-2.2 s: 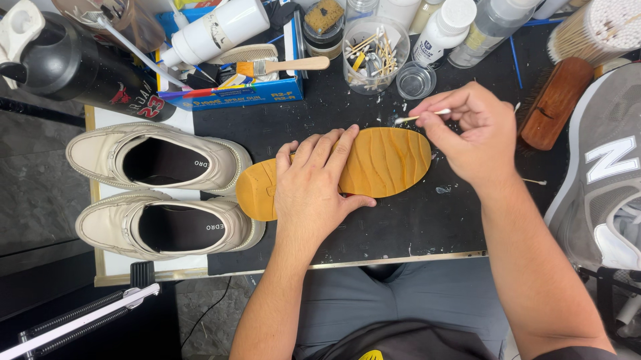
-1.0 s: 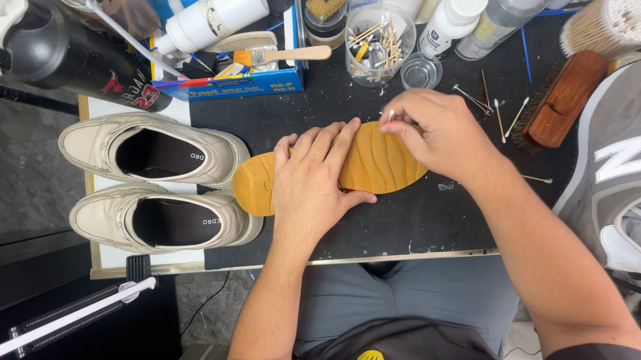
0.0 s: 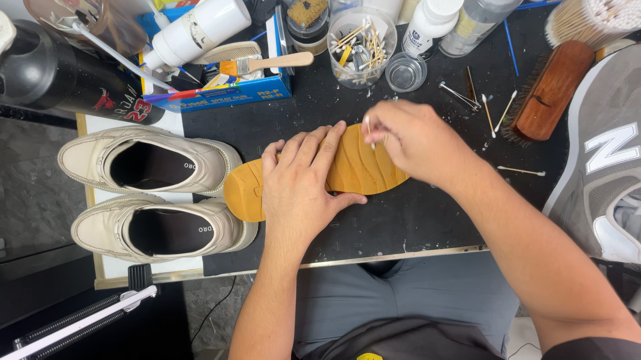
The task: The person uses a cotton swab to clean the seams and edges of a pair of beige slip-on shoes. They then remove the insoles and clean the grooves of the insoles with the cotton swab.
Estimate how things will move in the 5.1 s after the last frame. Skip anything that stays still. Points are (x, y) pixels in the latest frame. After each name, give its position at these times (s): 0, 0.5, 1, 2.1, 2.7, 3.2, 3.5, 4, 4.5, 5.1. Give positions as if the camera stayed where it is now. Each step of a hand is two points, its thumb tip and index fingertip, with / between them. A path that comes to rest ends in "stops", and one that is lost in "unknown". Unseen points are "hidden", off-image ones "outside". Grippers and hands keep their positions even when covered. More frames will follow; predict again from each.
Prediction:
cotton swab with pale wooden stick: (370, 132) (377, 134) (374, 145) (377, 162) (378, 163) (382, 174) (386, 182) (422, 118) (415, 75) (408, 118)
right hand: (372, 136)/(372, 130) (378, 138)/(378, 134) (369, 149)/(376, 138) (376, 164)/(379, 158) (378, 166)/(381, 160) (383, 173)/(386, 171) (386, 182)/(389, 180) (421, 119)/(420, 111) (416, 72)/(417, 70) (420, 118)/(419, 110)

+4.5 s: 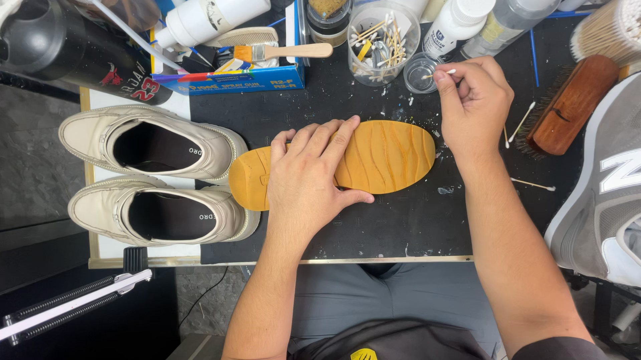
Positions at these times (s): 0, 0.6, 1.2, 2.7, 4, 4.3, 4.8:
cotton swab with pale wooden stick: (438, 75) (428, 119) (401, 133) hidden (400, 196) (401, 196) (396, 183)
right hand: (439, 72)/(440, 70) (439, 120)/(439, 112) (396, 135)/(400, 129) (414, 179)/(404, 166) (394, 194)/(400, 191) (394, 191)/(400, 192) (392, 178)/(397, 183)

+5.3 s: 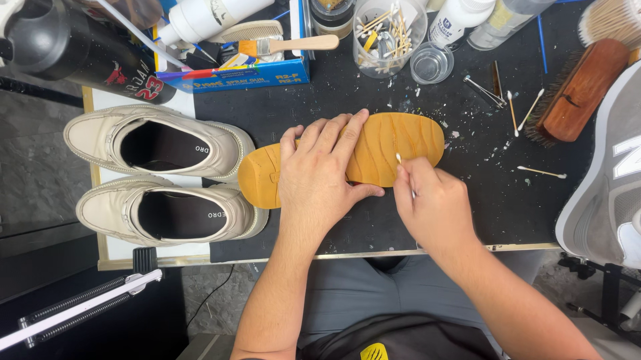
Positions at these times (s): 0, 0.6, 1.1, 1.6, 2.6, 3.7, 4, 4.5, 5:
cotton swab with pale wooden stick: (406, 175) (402, 158) (399, 139) (403, 169) (417, 190) (439, 164) (436, 154) (432, 132) (462, 113)
right hand: (399, 170)/(406, 172) (397, 151)/(403, 157) (394, 136)/(399, 139) (399, 166)/(406, 170) (410, 193)/(413, 185) (433, 160)/(437, 158) (431, 151)/(434, 149) (428, 129)/(431, 129) (455, 112)/(463, 114)

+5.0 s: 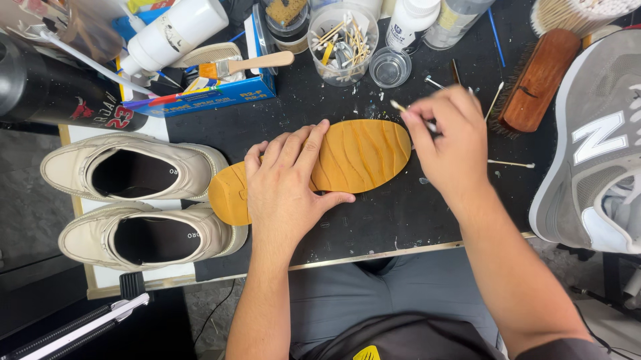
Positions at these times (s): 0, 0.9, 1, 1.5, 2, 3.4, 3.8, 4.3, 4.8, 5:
cotton swab with pale wooden stick: (511, 163) (510, 162) (502, 165) (475, 145) (386, 34) hidden hidden hidden hidden hidden
cotton swab with orange-brown stick: (474, 108) (474, 108) (474, 108) (474, 108) hidden (431, 81) (402, 69) (402, 69) (395, 178) (394, 195)
left hand: (351, 206)/(321, 120) (355, 203)/(323, 118) (356, 202)/(325, 118) (349, 206)/(320, 117) (350, 205)/(318, 118) (347, 208)/(313, 120) (346, 207)/(313, 120) (336, 203)/(316, 122) (347, 204)/(322, 124) (352, 202)/(321, 124)
right hand: (407, 116)/(414, 117) (509, 167)/(513, 154) (504, 167)/(508, 163) (486, 142)/(489, 123) (391, 41)/(408, 18) (430, 96)/(441, 93) (400, 71)/(406, 71) (400, 70)/(407, 70) (393, 182)/(393, 171) (391, 198)/(395, 189)

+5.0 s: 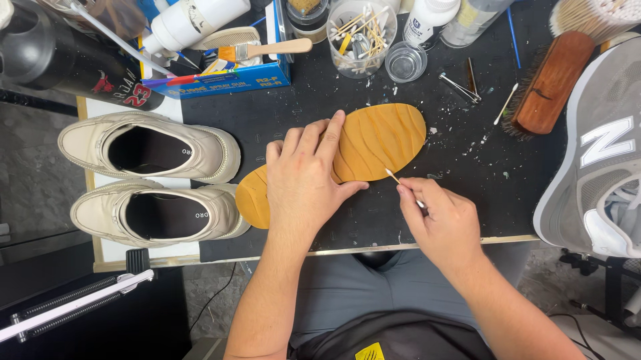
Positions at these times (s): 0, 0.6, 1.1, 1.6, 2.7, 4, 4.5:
cotton swab with orange-brown stick: (405, 188) (396, 183) (403, 189) (393, 174) (393, 176) (381, 171) (371, 159)
right hand: (401, 190)/(406, 181) (393, 186)/(399, 182) (399, 191)/(403, 185) (391, 179)/(393, 171) (391, 177)/(394, 172) (378, 170)/(383, 168) (371, 161)/(376, 161)

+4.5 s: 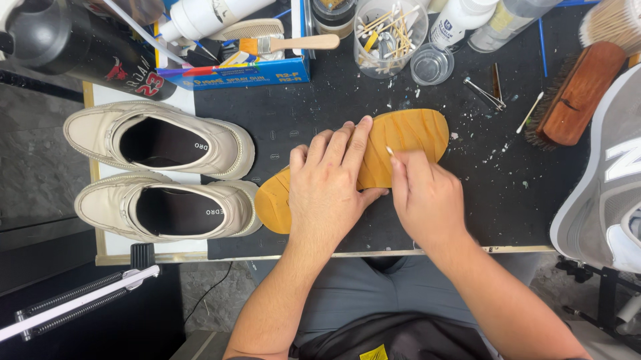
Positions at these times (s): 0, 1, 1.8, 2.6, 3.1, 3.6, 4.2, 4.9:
cotton swab with orange-brown stick: (398, 161) (393, 152) (398, 166) (396, 152) (412, 163) (410, 155) (401, 141) (413, 161)
right hand: (396, 163)/(401, 163) (390, 151)/(396, 154) (398, 170)/(404, 172) (395, 152)/(401, 156) (417, 169)/(411, 159) (415, 156)/(410, 150) (406, 145)/(401, 139) (418, 165)/(415, 160)

